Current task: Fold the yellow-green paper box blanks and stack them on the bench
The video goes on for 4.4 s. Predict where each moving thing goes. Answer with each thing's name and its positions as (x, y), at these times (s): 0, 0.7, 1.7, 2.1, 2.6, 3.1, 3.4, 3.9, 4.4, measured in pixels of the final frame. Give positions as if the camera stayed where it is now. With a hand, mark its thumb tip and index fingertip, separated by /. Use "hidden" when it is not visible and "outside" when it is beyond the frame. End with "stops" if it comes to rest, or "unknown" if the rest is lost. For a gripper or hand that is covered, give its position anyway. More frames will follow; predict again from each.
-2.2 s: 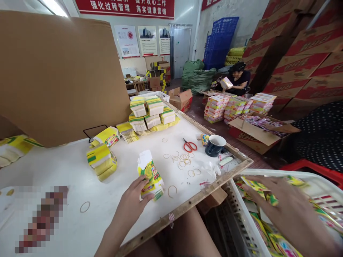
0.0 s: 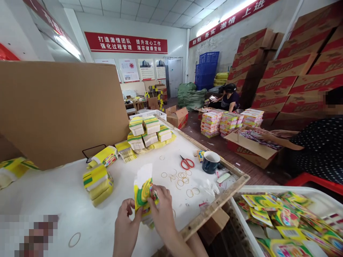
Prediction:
yellow-green paper box blank: (143, 191) (150, 218) (151, 229) (154, 224) outside (164, 251) (164, 256) (168, 256) (273, 211)
left hand: (142, 206)/(138, 204) (153, 227)/(154, 207) (150, 226)/(151, 208) (151, 225)/(142, 204) (159, 253)/(155, 230) (160, 243)/(162, 220) (160, 248)/(161, 219) (165, 245)/(164, 222) (143, 219)/(145, 201)
right hand: (152, 199)/(149, 188) (155, 214)/(155, 208) (159, 217)/(158, 208) (162, 216)/(163, 203) (167, 226)/(168, 238) unknown

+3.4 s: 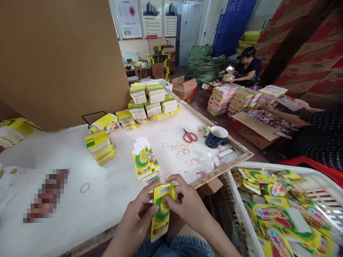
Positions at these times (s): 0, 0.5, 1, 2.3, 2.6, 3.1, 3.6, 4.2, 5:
yellow-green paper box blank: (162, 211) (166, 212) (276, 185) hidden hidden hidden hidden hidden hidden
yellow-green paper box blank: (142, 160) (142, 160) (142, 160) (147, 196) (150, 197) (156, 216) (157, 213) (158, 215) hidden
left hand: (159, 204)/(160, 182) (164, 203)/(163, 184) (143, 180)/(145, 166) (145, 191)/(149, 183) (148, 197)/(138, 180) (152, 215)/(148, 186) (155, 208)/(158, 191) (156, 207)/(157, 187) (147, 179)/(150, 169)
right hand: (168, 199)/(166, 185) (170, 191)/(167, 187) (259, 179)/(262, 177) (154, 196)/(156, 203) (160, 196)/(161, 184) (163, 197)/(161, 195) (163, 204)/(161, 188) (165, 197)/(161, 187) (219, 193)/(216, 192)

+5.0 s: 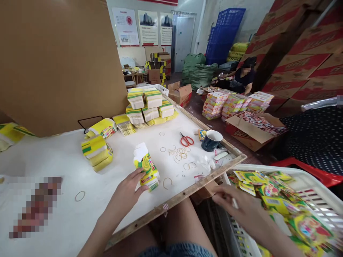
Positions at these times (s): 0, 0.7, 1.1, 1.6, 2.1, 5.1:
yellow-green paper box blank: (144, 164) (162, 182) (160, 195) (160, 192) (165, 199) (266, 201)
left hand: (147, 184)/(149, 174) (153, 216)/(166, 208) (149, 189)/(155, 179) (159, 188)/(160, 179) (159, 201)/(155, 178) unknown
right hand: (217, 195)/(214, 195) (177, 180)/(170, 185) (170, 191)/(170, 189) (165, 195)/(164, 197) (170, 199)/(167, 183) (202, 176)/(200, 173)

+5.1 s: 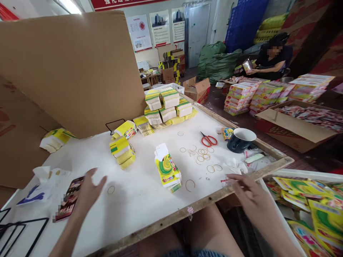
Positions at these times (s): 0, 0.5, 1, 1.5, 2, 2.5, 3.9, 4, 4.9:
yellow-green paper box blank: (165, 165) (165, 165) (168, 166) (169, 166) (185, 194) (182, 193) (192, 217) (191, 217) hidden
right hand: (233, 181)/(229, 178) (192, 190)/(188, 190) (186, 191)/(182, 194) (190, 189)/(180, 195) (191, 198)/(191, 189) (185, 199)/(184, 201) (193, 207)/(187, 191) (193, 206)/(188, 191) unknown

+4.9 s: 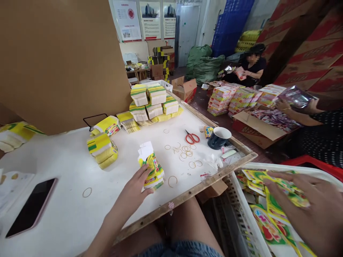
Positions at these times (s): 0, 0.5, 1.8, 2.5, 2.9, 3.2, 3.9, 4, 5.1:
yellow-green paper box blank: (148, 163) (151, 166) (139, 163) (157, 182) (159, 193) (166, 196) (174, 218) (174, 215) (174, 213)
yellow-green paper box blank: hidden hidden (158, 174) (158, 163) stops
left hand: (151, 187)/(152, 167) (146, 185)/(147, 179) (124, 173)/(125, 169) (149, 188)/(163, 176) (149, 203)/(163, 183) (167, 196)/(172, 195) (168, 222)/(164, 201) (169, 219)/(161, 188) (172, 203)/(171, 186)

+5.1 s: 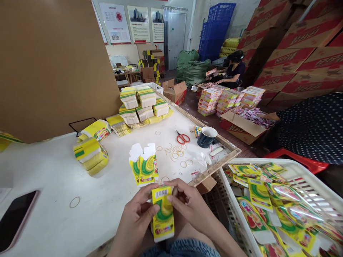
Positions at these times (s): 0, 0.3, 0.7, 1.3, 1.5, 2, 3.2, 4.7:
yellow-green paper box blank: (163, 213) (222, 204) hidden hidden hidden hidden hidden hidden
yellow-green paper box blank: (148, 166) (148, 166) (150, 163) (160, 209) (151, 201) (159, 197) (163, 213) hidden
left hand: (162, 204)/(161, 187) (162, 186)/(159, 172) (148, 174)/(145, 172) (154, 205)/(162, 183) (151, 192)/(154, 181) (156, 199)/(146, 176) (163, 206)/(164, 184) (126, 216)/(131, 201)
right hand: (167, 197)/(163, 187) (215, 186)/(212, 181) (175, 177)/(174, 174) (164, 191)/(167, 191) (159, 199)/(157, 191) (167, 194)/(167, 177) (168, 201)/(165, 185) (134, 190)/(133, 168)

